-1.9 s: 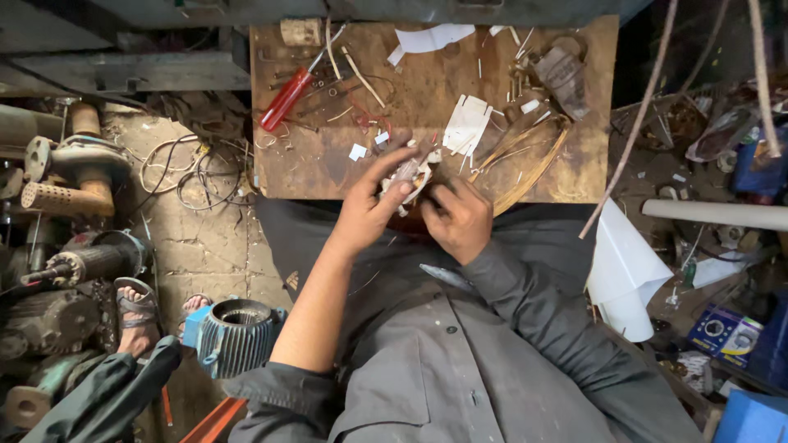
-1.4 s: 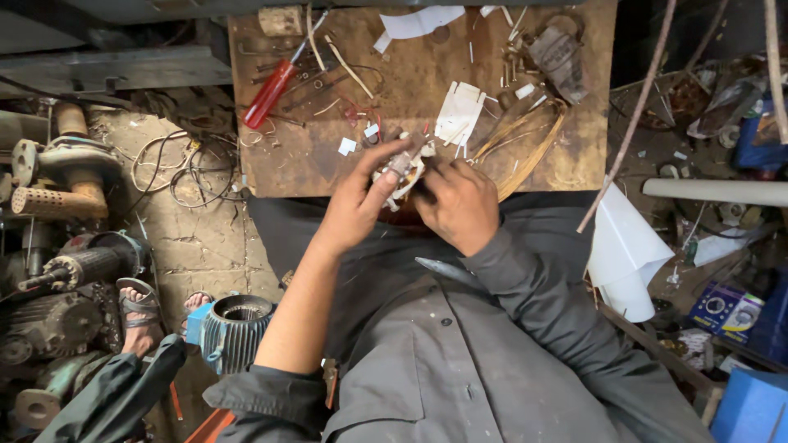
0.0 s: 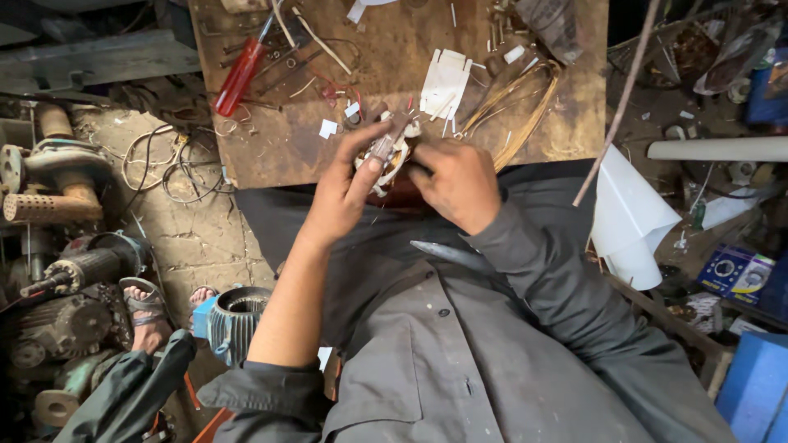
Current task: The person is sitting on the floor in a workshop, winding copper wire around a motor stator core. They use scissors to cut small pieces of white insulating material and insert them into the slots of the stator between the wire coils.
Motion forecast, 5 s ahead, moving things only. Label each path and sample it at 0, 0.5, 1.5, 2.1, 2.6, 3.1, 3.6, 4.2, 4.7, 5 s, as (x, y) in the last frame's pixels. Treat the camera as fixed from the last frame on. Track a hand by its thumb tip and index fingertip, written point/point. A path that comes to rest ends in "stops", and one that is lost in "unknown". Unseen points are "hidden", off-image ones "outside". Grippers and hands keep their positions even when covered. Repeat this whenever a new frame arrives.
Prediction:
motor stator core with copper windings and white insulation: (388, 154) (391, 151) (390, 149) (389, 150) (394, 152) (391, 149) (394, 146) (422, 140) (430, 144) (438, 142)
left hand: (376, 161)/(380, 129) (381, 159)/(383, 125) (376, 158)/(382, 124) (369, 150)/(375, 116) (382, 153)/(387, 119) (371, 147)/(379, 115) (368, 143)/(376, 111) (364, 167)/(355, 142) (407, 150)/(383, 124) (402, 144)/(393, 128)
right hand: (411, 172)/(420, 162) (407, 175)/(419, 172) (414, 176)/(424, 169) (411, 175)/(417, 166) (433, 193)/(419, 172) (429, 200)/(413, 173) (429, 194)/(412, 169) (457, 158)/(447, 131) (466, 161)/(458, 132) (473, 155)/(463, 126)

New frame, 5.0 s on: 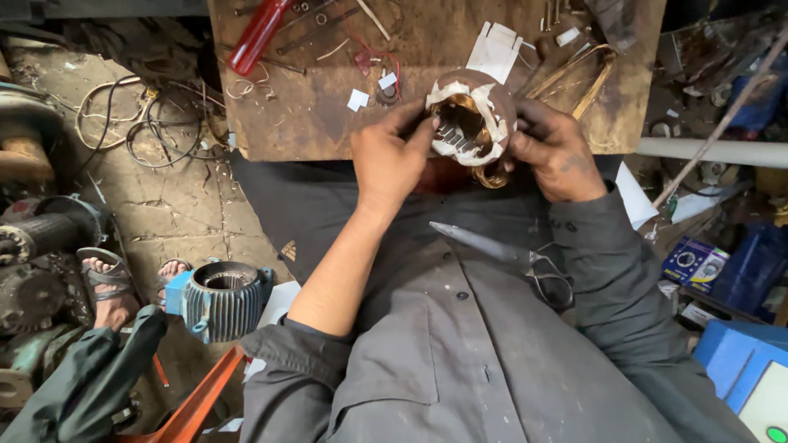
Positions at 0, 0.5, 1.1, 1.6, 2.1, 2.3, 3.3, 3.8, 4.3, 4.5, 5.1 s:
motor stator core with copper windings and white insulation: (470, 118) (459, 120) (456, 117) (450, 117) (467, 111) (459, 111) (418, 125) (411, 122) (403, 119) stops
left hand: (432, 118)/(421, 100) (430, 122)/(401, 89) (427, 116)/(414, 110) (420, 118)/(410, 73) (427, 108)/(428, 70) (418, 115)/(404, 81) (403, 117)/(393, 80) (401, 113)/(390, 77) (384, 108)/(375, 77) stops
right hand: (510, 135)/(496, 104) (493, 143)/(487, 113) (487, 140)/(484, 110) (488, 139)/(486, 108) (506, 124)/(493, 98) (496, 125)/(489, 96) (480, 139)/(490, 111) (438, 109)/(442, 98) (426, 114)/(435, 99) (430, 115)/(441, 107) (431, 116)/(441, 88)

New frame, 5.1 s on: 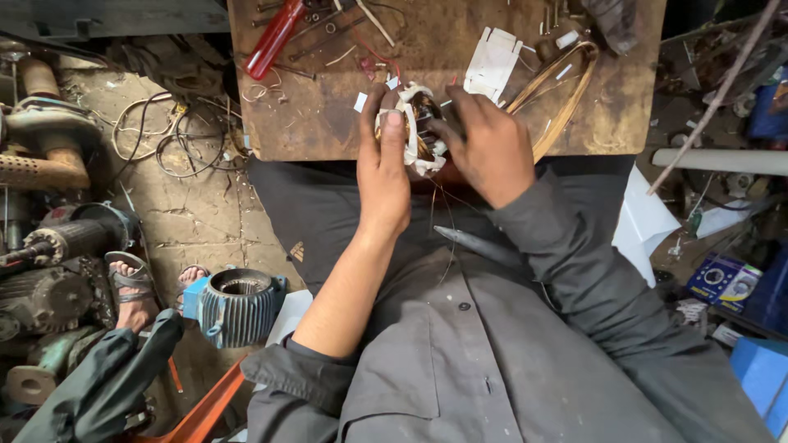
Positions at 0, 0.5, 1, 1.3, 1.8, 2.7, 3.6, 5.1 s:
motor stator core with copper windings and white insulation: (411, 129) (422, 125) (422, 128) (421, 130) (425, 131) (420, 121) (493, 128) (492, 130)
left hand: (392, 116)/(382, 85) (402, 117)/(392, 84) (417, 120)/(395, 83) (410, 119)/(393, 87) (407, 121)/(393, 90) (385, 116)/(380, 79) (456, 132)/(442, 99) (459, 111)/(451, 82)
right hand: (438, 122)/(448, 95) (442, 125)/(443, 104) (446, 123)/(454, 102) (442, 116)/(452, 106) (439, 108)/(446, 104) (429, 134)/(429, 115) (560, 83)/(527, 78) (548, 79)/(511, 79)

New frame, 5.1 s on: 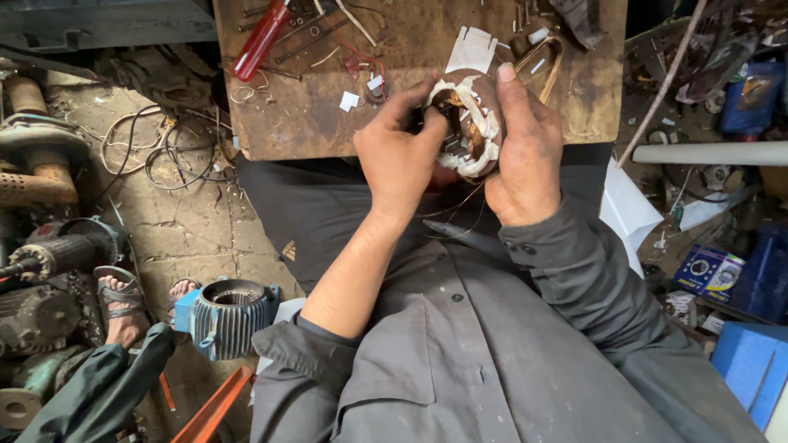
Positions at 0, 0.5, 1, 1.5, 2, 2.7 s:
motor stator core with copper windings and white insulation: (467, 123) (462, 123) (425, 123) (415, 129) (415, 126) (422, 117)
left hand: (435, 108)/(426, 81) (433, 116)/(426, 83) (359, 109)/(412, 93) (361, 116)/(407, 96) (371, 107)/(410, 94) (390, 98)/(417, 89)
right hand: (513, 72)/(480, 75) (503, 83)/(484, 93) (396, 167)/(419, 118) (429, 111)/(438, 82) (431, 106)/(442, 81) (439, 97)/(444, 87)

